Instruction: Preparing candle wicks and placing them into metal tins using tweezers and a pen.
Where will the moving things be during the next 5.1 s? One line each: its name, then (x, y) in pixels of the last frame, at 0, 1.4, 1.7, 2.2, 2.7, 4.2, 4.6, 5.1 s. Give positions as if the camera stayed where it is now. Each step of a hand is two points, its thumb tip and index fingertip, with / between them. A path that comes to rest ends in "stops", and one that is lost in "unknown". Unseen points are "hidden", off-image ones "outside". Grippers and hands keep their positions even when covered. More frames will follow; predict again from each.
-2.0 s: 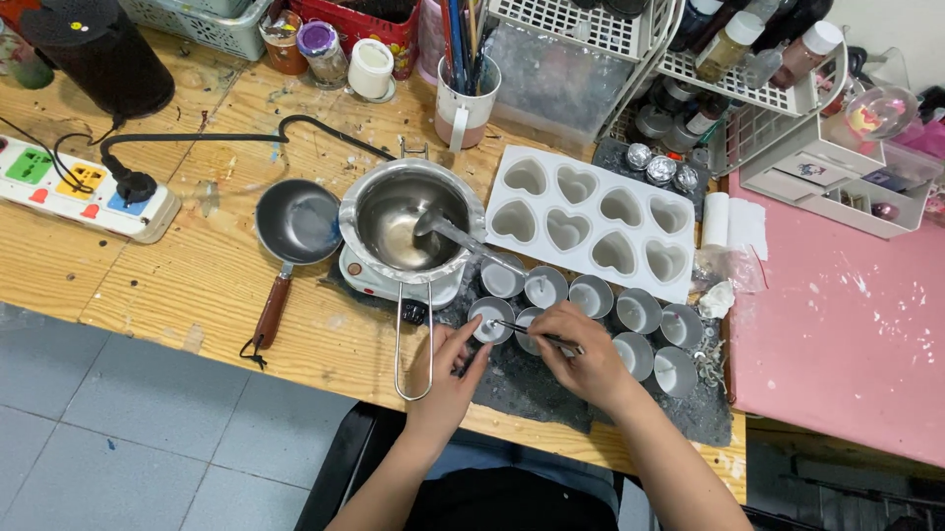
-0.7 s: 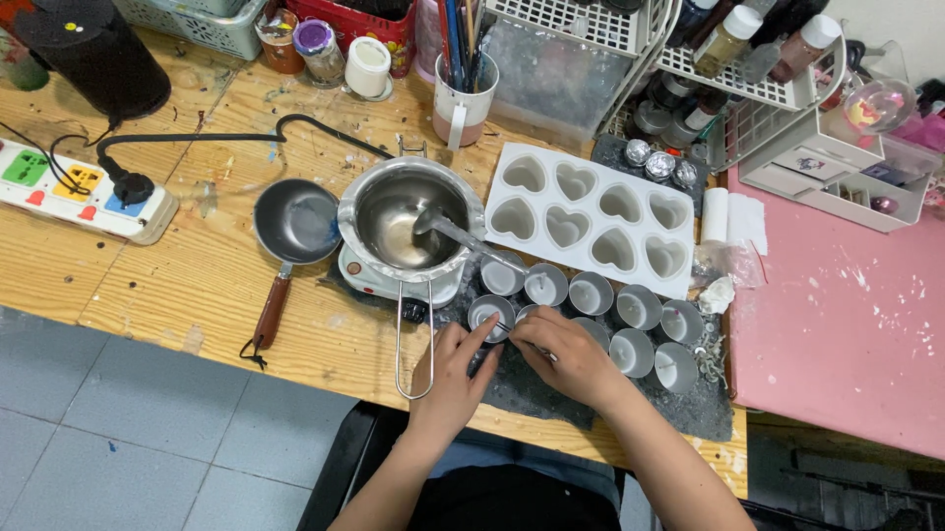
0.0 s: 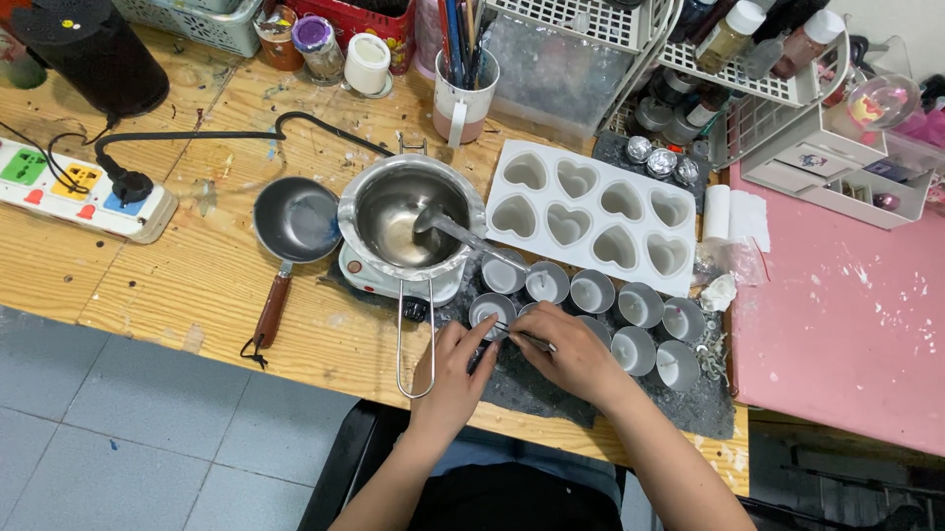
metal tweezers: (527, 338) (667, 355) (788, 402) (796, 418) (648, 376) (581, 330) (590, 329) (645, 357)
left hand: (495, 352)/(494, 316) (496, 351)/(495, 318) (492, 352)/(487, 320) (510, 362)/(510, 343) (543, 370)/(531, 313) (541, 362)/(532, 318) (541, 363)/(532, 319) (551, 377)/(552, 335)
right hand: (514, 343)/(515, 330) (652, 355)/(665, 343) (799, 401)/(800, 408) (803, 419)/(804, 417) (639, 391)/(647, 374) (584, 336)/(584, 325) (595, 335)/(594, 322) (644, 366)/(649, 352)

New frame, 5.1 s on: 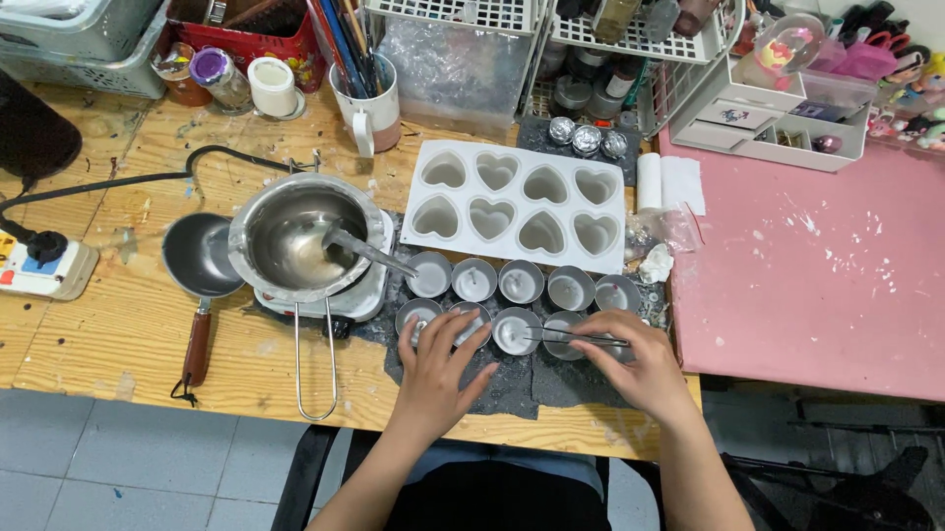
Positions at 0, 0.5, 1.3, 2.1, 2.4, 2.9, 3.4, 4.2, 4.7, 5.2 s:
metal tweezers: (576, 338) (564, 327) (649, 360) (614, 342) (614, 349) (645, 358) (667, 321) (706, 348) (719, 344) (712, 366)
left hand: (493, 370)/(486, 329) (516, 369)/(509, 327) (519, 370)/(513, 328) (570, 375)/(563, 326) (568, 372)/(563, 325) (566, 369)/(567, 327) (575, 359)/(564, 306) (615, 394)/(629, 367) (609, 400)/(621, 384) (622, 419)/(628, 373)
right hand: (577, 347)/(579, 332) (571, 332)/(568, 322) (646, 366)/(651, 351) (621, 349)/(625, 339) (618, 354)/(620, 345) (638, 362)/(646, 349) (670, 328)/(675, 318) (690, 338)/(707, 329) (710, 330)/(720, 327) (701, 353)/(714, 344)

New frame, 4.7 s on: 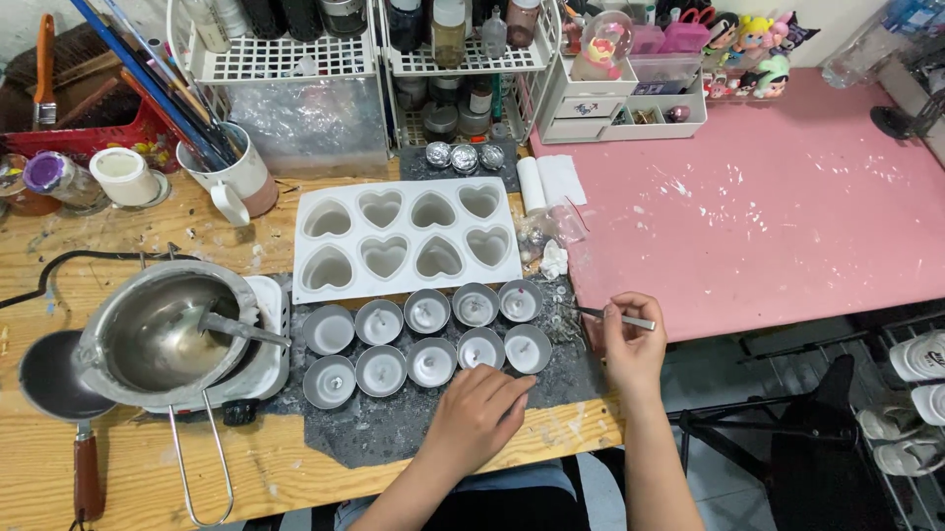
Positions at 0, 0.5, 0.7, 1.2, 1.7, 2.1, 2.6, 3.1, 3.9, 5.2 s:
metal tweezers: (617, 317) (614, 340) (622, 354) (625, 365) (635, 349) (620, 369) (617, 365) (612, 360) (633, 364) (537, 295)
left hand: (523, 402)/(529, 383) (550, 413)/(545, 367) (557, 406)/(544, 358) (560, 403)/(542, 355) (558, 381)/(549, 365) (556, 396)/(547, 376) (551, 400)/(544, 375) (551, 401)/(545, 374) (547, 389)/(551, 363) (431, 332)/(445, 311)
right hand: (607, 307)/(615, 301) (603, 331)/(611, 319) (613, 345)/(623, 334) (611, 355)/(620, 347) (632, 338)/(641, 333) (602, 359)/(614, 350) (602, 355)/(610, 347) (598, 351)/(607, 344) (623, 352)/(641, 350) (531, 304)/(530, 291)

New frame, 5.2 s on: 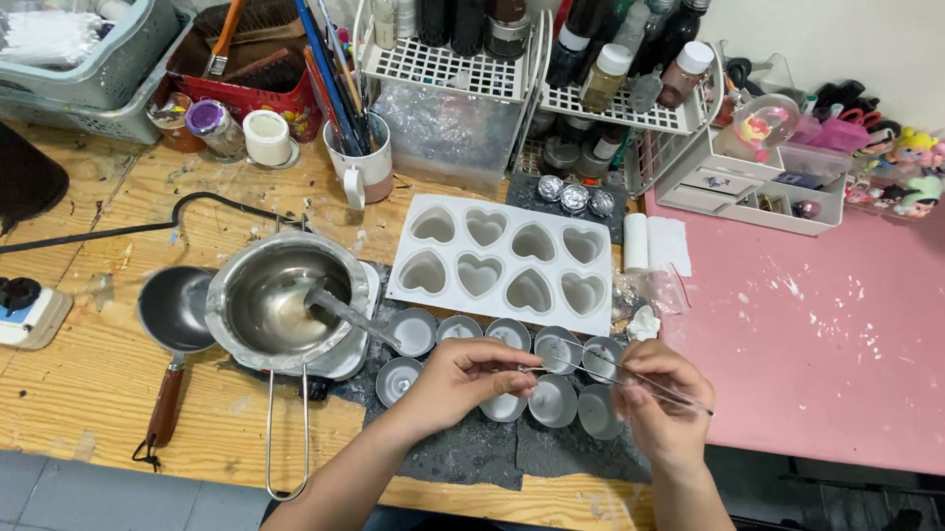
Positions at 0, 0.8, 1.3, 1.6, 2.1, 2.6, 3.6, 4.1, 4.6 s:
metal tweezers: (638, 376) (623, 409) (625, 410) (625, 418) (622, 417) (618, 416) (620, 398) (618, 400) (601, 402)
short candle wick with metal base: (527, 369) (535, 386) (529, 381) (530, 385) (529, 390) (533, 389) (541, 381) (534, 382) (520, 377)
left hand: (519, 379)/(536, 361) (528, 393)/(547, 392) (528, 390)/(543, 382) (529, 398)/(543, 386) (530, 403)/(542, 383) (528, 398)/(543, 378) (529, 390)/(540, 373) (534, 395)/(542, 358) (507, 399)/(507, 348)
right hand: (630, 384)/(630, 369) (623, 413)/(627, 396) (626, 416)/(639, 400) (619, 423)/(632, 410) (614, 418)/(624, 406) (610, 415)/(620, 402) (610, 394)/(621, 382) (610, 395)/(622, 385) (592, 397)/(610, 389)

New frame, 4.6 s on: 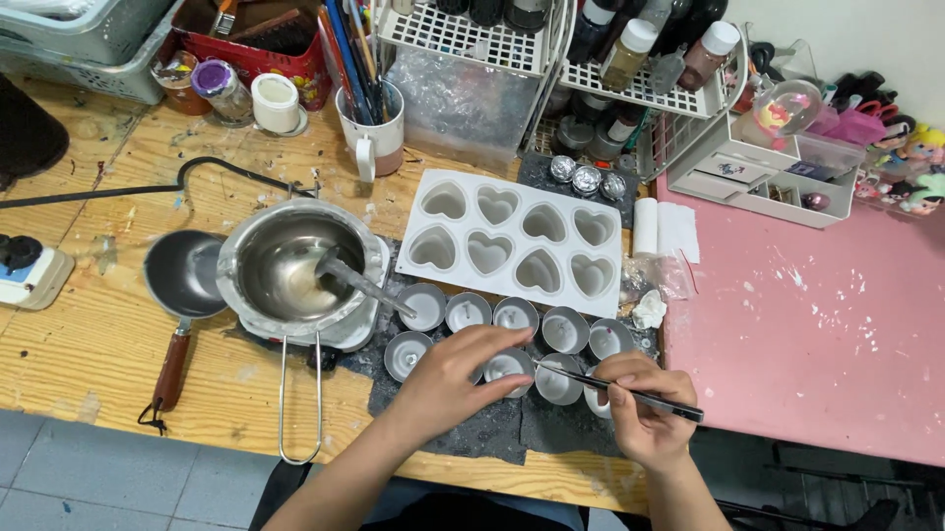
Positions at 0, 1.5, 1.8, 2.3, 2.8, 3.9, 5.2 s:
metal tweezers: (620, 391) (438, 287) (440, 289) (441, 293) (479, 284) (514, 298) (512, 313)
left hand: (527, 384)/(530, 333) (460, 384)/(425, 335) (461, 385)/(426, 335) (461, 385)/(426, 334) (460, 383)/(421, 333) (451, 350)/(435, 309) (440, 347)/(432, 314)
right hand: (611, 386)/(630, 379) (431, 306)/(433, 284) (433, 309)/(435, 285) (438, 307)/(435, 286) (459, 289)/(477, 279) (505, 301)/(521, 288) (504, 325)/(510, 311)

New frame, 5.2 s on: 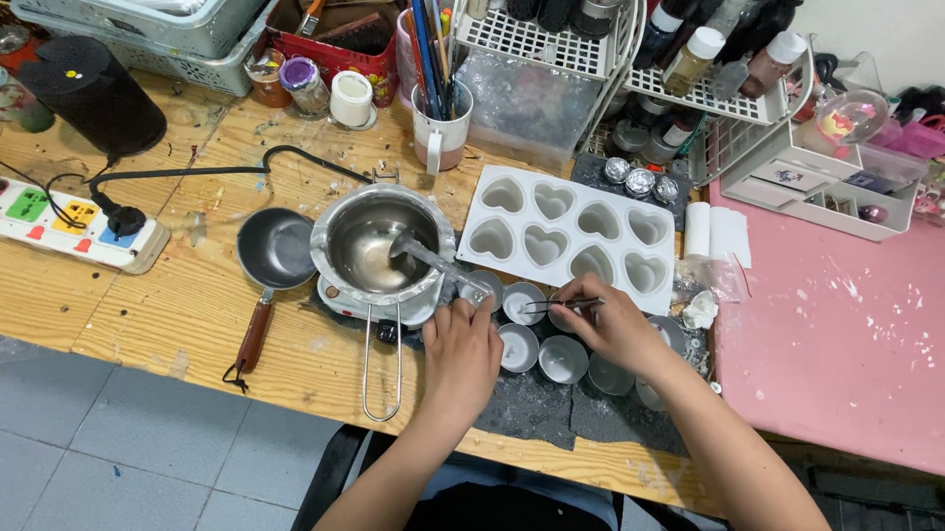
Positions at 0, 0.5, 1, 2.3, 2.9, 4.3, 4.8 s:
metal tweezers: (564, 304) (526, 292) (508, 293) (509, 287) (516, 283) (580, 291) (817, 382)
left hand: (494, 332)/(488, 300) (479, 334)/(464, 295) (478, 336)/(466, 296) (484, 331)/(474, 291) (485, 331)/(473, 291) (491, 338)/(482, 296) (569, 377)/(569, 364)
right hand: (556, 314)/(562, 302) (517, 298)/(525, 288) (498, 300)/(507, 290) (500, 292)/(510, 285) (507, 287)/(519, 279) (575, 296)/(582, 286) (826, 374)/(836, 383)

